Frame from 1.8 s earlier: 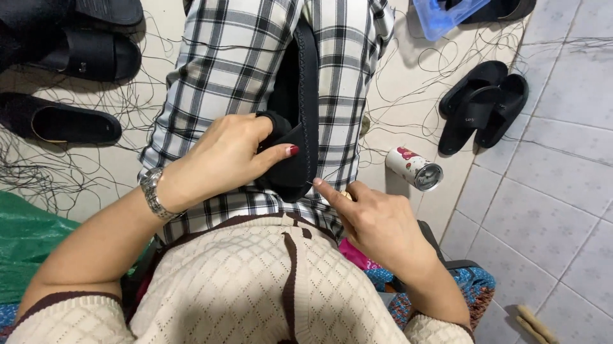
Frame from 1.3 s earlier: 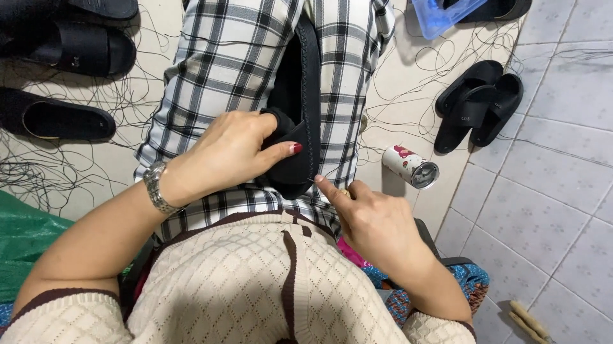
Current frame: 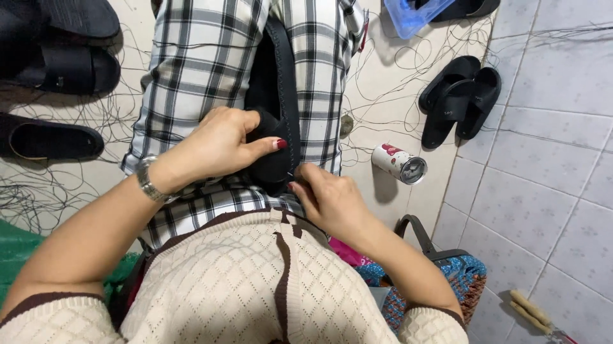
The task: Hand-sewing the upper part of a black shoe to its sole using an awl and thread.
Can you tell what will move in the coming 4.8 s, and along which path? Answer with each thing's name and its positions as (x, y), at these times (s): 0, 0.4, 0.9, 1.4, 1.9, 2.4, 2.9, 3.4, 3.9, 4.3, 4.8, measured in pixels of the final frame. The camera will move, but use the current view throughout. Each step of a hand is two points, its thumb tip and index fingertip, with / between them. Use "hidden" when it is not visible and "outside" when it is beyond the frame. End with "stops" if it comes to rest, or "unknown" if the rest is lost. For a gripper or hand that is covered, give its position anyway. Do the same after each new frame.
black slide sandal with tan lining: (274, 107) (280, 119) (278, 115) (280, 112) (275, 115) (281, 114) (274, 112) (274, 112) (278, 113) stops
wooden-handled awl: (314, 187) (330, 213) (330, 213) (316, 205) (313, 203) (318, 198) (323, 209) (323, 209) (316, 202) (311, 197) (311, 197)
black sewing thread: hidden hidden (264, 160) (263, 138) (244, 134) (252, 159) (236, 149) (238, 155) (263, 165) (264, 132) (269, 141)
left hand: (274, 146)/(244, 151) (207, 151)/(192, 156) (250, 166)/(257, 150) (249, 136)/(245, 142) (228, 127)/(220, 145) (243, 156)/(242, 162) (204, 137)/(204, 137) (226, 182)/(222, 169) (247, 172)/(255, 153) (250, 136)/(247, 142) (250, 152)/(251, 153)
right hand: (296, 186)/(300, 177) (278, 134)/(299, 83) (274, 169)/(269, 155) (301, 203)/(297, 189) (297, 205)/(298, 190) (308, 199)/(306, 181) (353, 257)/(348, 241) (378, 282)/(382, 285) (272, 171)/(266, 167) (299, 201)/(296, 187) (299, 199)/(298, 184)

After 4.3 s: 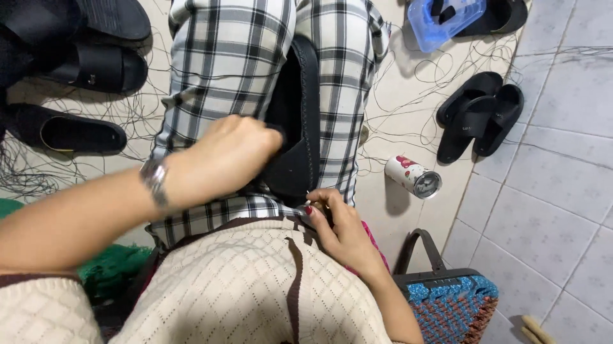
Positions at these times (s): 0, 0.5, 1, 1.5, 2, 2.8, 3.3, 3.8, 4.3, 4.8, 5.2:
wooden-handled awl: (324, 209) (324, 209) (323, 209) (379, 223) (384, 206) (378, 212) (365, 214) (351, 215) (328, 218) (345, 209) (347, 209)
black sewing thread: (282, 143) (286, 153) (280, 154) (255, 139) (258, 141) (257, 152) (397, 215) (251, 217) (231, 196) hidden hidden
left hand: (267, 147)/(265, 153) (267, 162)/(268, 164) (264, 162)/(265, 166) (238, 149)/(251, 145) (237, 153)/(250, 142) (235, 161)/(247, 152) (13, 91)/(19, 80) (231, 222)/(221, 223) (197, 206)/(160, 219) (271, 156)/(252, 142) (301, 173)/(259, 171)
right hand: (312, 213)/(310, 199) (312, 210)/(312, 196) (311, 207)/(311, 194) (372, 230)/(364, 217) (363, 202)/(366, 186) (362, 209)/(355, 197) unknown

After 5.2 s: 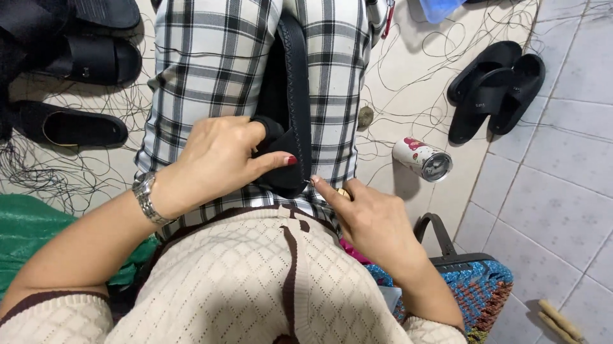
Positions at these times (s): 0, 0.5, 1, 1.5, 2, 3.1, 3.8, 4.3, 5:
black slide sandal with tan lining: (286, 107) (287, 107) (283, 101) (362, 173) (294, 107) (288, 118) (285, 105) stops
wooden-handled awl: (341, 194) (331, 191) (343, 191) hidden hidden hidden (352, 199) (349, 198) (345, 197)
black sewing thread: hidden hidden hidden hidden hidden hidden (245, 130) (222, 127) (234, 183)
left hand: (288, 157)/(243, 157) (289, 156)/(255, 160) (289, 161)/(258, 163) (261, 213)/(236, 215) (237, 200)/(253, 185) (251, 167)/(253, 167) (225, 133)/(241, 124) (173, 123)/(182, 114) (213, 190)/(190, 195)
right hand: (338, 207)/(317, 176) (325, 199)/(305, 180) (365, 170)/(364, 153) (378, 179)/(434, 133) (315, 110)/(354, 42) (355, 229)/(344, 203) (343, 204)/(331, 185) (371, 178)/(374, 160) (363, 192)/(357, 168)

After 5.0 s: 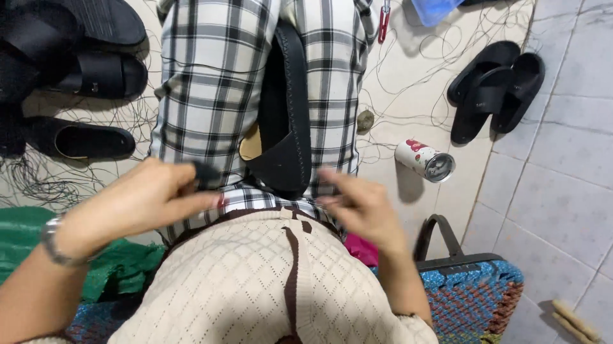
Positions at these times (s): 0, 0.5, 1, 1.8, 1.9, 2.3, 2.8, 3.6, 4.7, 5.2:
wooden-handled awl: (343, 201) (339, 194) (336, 192) (326, 189) (325, 191) (326, 187) (339, 210) (311, 202) (379, 182) (361, 187)
black sewing thread: (235, 189) (236, 182) hidden hidden hidden hidden hidden (248, 144) (239, 139) (429, 188)
left hand: (215, 196)/(192, 202) (222, 193)/(184, 201) (237, 139)/(223, 140) (289, 159)/(256, 163) (288, 158)/(255, 161) (285, 153)/(252, 156) (218, 151)/(212, 149) (238, 140)/(232, 142) (214, 137)/(225, 129) (25, 58)/(29, 46)
right hand: (360, 195)/(353, 172) (316, 186)/(317, 189) (331, 202)/(307, 176) (323, 194)/(309, 182) (323, 193)/(309, 182) (316, 195)/(307, 183) (331, 219)/(331, 177) (302, 209)/(299, 187) (361, 173)/(358, 169) unknown

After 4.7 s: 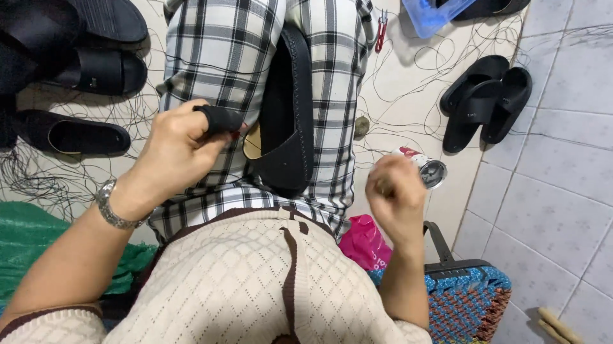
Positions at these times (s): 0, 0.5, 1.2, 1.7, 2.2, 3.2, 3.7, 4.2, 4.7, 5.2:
black slide sandal with tan lining: (285, 113) (285, 113) (285, 113) (285, 113) (290, 114) (294, 115) (354, 164) (329, 123) (279, 107) (287, 118)
wooden-handled awl: (384, 187) (366, 192) (341, 198) (336, 197) (342, 194) (324, 194) hidden hidden hidden (319, 204)
black sewing thread: (249, 140) (430, 196) (315, 190) hidden hidden hidden hidden hidden (264, 136) (260, 139)
left hand: (224, 136)/(236, 129) (37, 50)/(42, 39) (253, 184)/(256, 161) (109, 101)/(89, 101) (290, 164)/(258, 161) (294, 160)/(262, 161) (271, 212)/(263, 210) (223, 202)/(202, 207) (246, 148)/(258, 136) (243, 141)/(239, 138)

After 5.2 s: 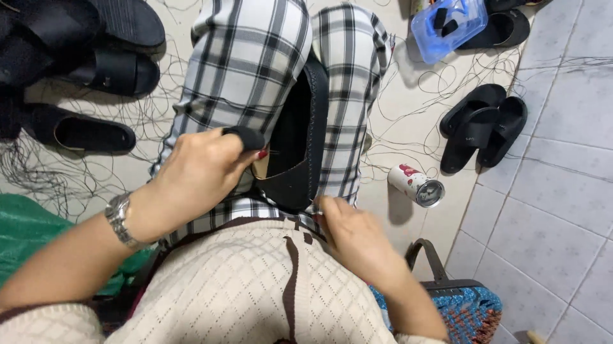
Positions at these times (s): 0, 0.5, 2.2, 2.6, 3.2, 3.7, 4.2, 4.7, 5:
wooden-handled awl: (324, 218) hidden hidden hidden (343, 205) (342, 206) (344, 208) (337, 205) (331, 207)
black sewing thread: (270, 153) (288, 177) (242, 145) (418, 228) (314, 197) hidden hidden hidden hidden
left hand: (254, 154)/(250, 151) (273, 179)/(263, 180) (196, 130)/(201, 132) (109, 101)/(109, 89) (254, 205)/(256, 182) (137, 92)/(113, 94) (294, 176)/(273, 176) (296, 172)/(267, 177) (297, 175)/(268, 179)
right hand: (317, 211)/(321, 197) (303, 185)/(299, 178) (399, 191)/(400, 173) (545, 257)/(543, 209) (323, 200)/(324, 201) (333, 213)/(318, 189) (343, 221)/(318, 190) (334, 213)/(315, 193) (331, 213)/(315, 192)

